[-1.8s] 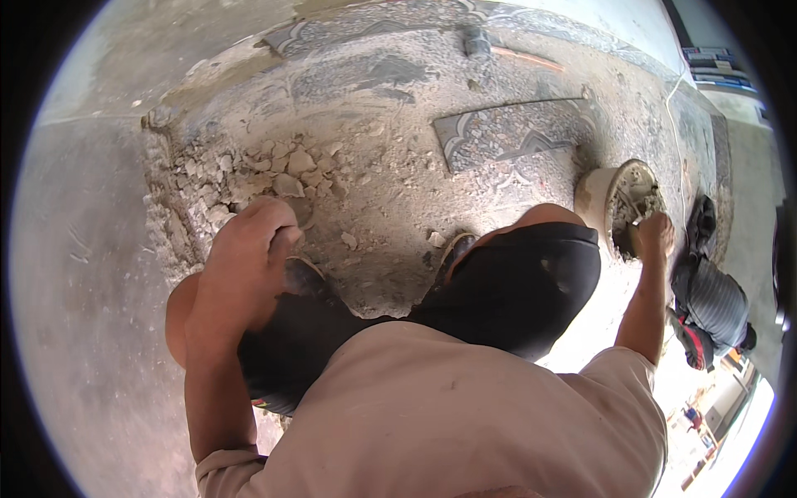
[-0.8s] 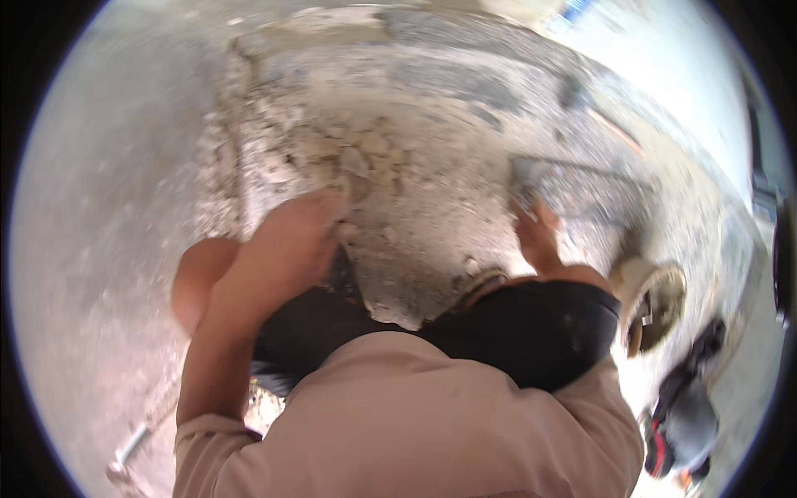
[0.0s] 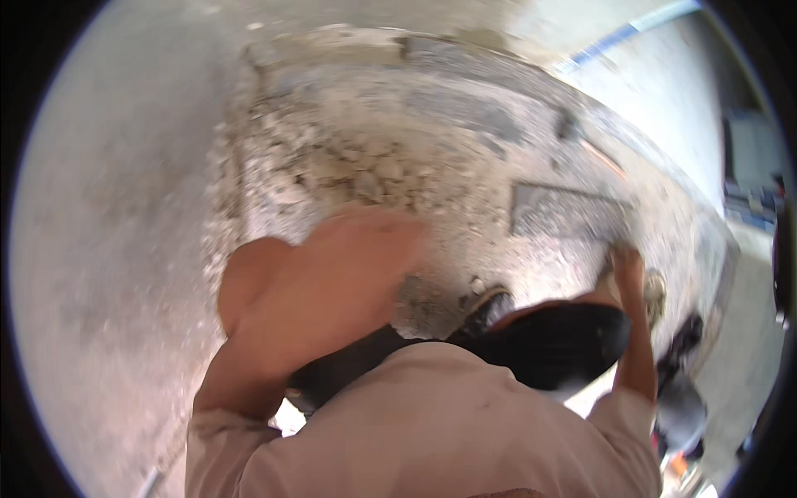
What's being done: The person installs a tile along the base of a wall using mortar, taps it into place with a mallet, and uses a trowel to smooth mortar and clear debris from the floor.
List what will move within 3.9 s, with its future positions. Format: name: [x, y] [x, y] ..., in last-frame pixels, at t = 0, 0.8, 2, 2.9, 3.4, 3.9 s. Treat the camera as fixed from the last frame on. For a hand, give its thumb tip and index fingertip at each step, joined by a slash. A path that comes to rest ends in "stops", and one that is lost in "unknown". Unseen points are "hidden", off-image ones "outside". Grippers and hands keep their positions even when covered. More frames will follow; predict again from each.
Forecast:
mortar trowel with wooden handle: [627, 324] [627, 324] [598, 332] [612, 278] [379, 95] [289, 91]
left hand: [407, 260]/[418, 250] [346, 175]/[320, 192] [374, 199]/[349, 199] [275, 138]/[263, 147] [345, 200]/[337, 173] [352, 215]/[345, 185]
right hand: [610, 251]/[615, 248] [576, 262]/[580, 267] [567, 340]/[572, 341] [595, 322]/[595, 314] [412, 113]/[418, 120] [314, 99]/[323, 110]

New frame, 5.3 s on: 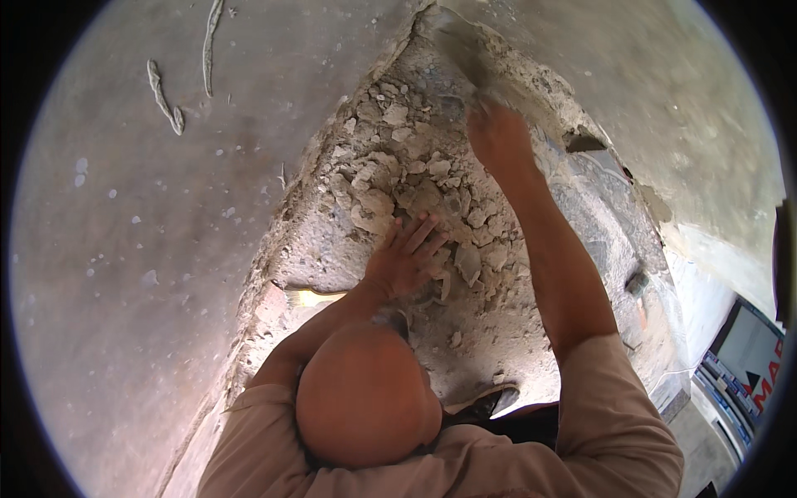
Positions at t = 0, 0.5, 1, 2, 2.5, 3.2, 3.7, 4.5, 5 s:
mortar trowel with wooden handle: [466, 65] [469, 52] [473, 77] [458, 71] [466, 67] [470, 84] [476, 107] [448, 74] [449, 98]
right hand: [470, 109]/[472, 104] [479, 91]/[485, 87] [484, 118]/[492, 113] [467, 124]/[470, 106] [469, 116]/[474, 103] [482, 133]/[485, 114] [490, 129]/[480, 133] [468, 99]/[458, 112] [447, 119]/[433, 126]

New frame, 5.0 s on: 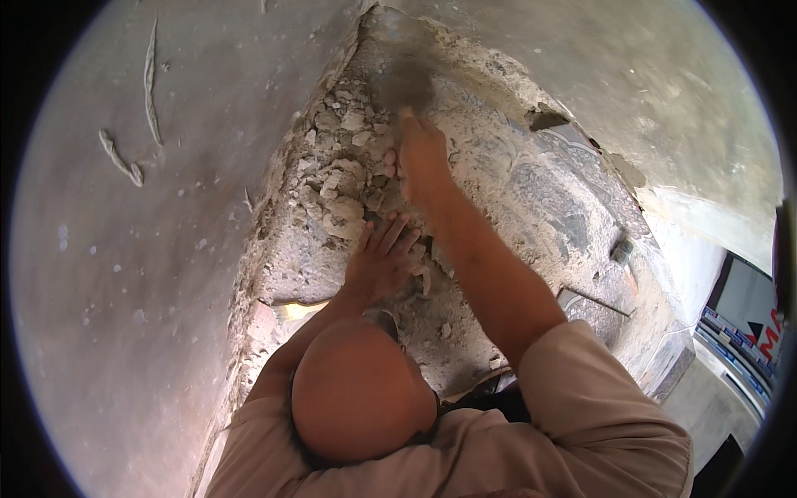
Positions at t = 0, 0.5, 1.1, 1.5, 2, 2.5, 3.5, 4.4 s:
mortar trowel with wooden handle: [406, 92] [475, 120] [431, 70] [416, 59] [356, 151] [402, 66] [390, 70] [419, 88]
right hand: [407, 114]/[394, 123] [453, 121]/[438, 123] [445, 130]/[449, 116] [424, 91]/[435, 72] [389, 183]/[389, 161] [410, 87]/[411, 95] [409, 81]/[402, 95] [422, 101]/[412, 116]

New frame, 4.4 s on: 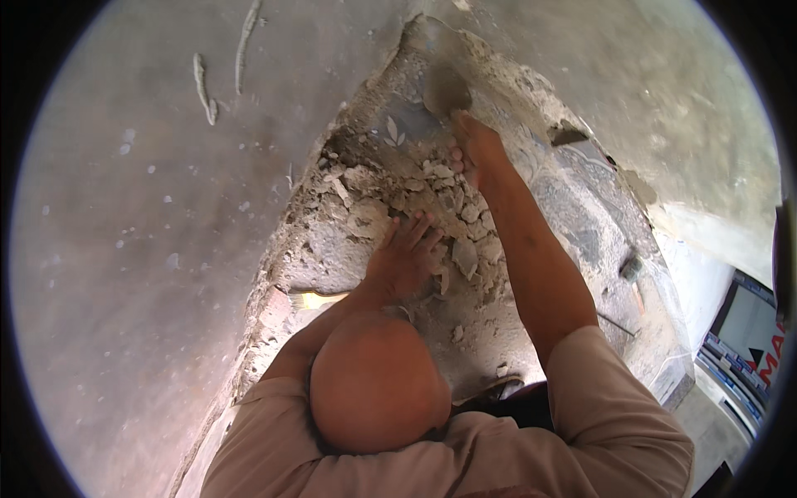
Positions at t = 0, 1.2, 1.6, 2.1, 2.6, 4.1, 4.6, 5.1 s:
mortar trowel with wooden handle: [450, 98] [457, 89] [461, 87] [464, 64] [453, 70] [446, 56] [457, 86] [446, 70]
right hand: [452, 110]/[441, 124] [458, 142]/[464, 127] [463, 126]/[465, 112] [464, 109]/[471, 98] [458, 111]/[460, 104] [460, 115]/[466, 107] [468, 119]/[473, 105] [457, 102]/[457, 104]

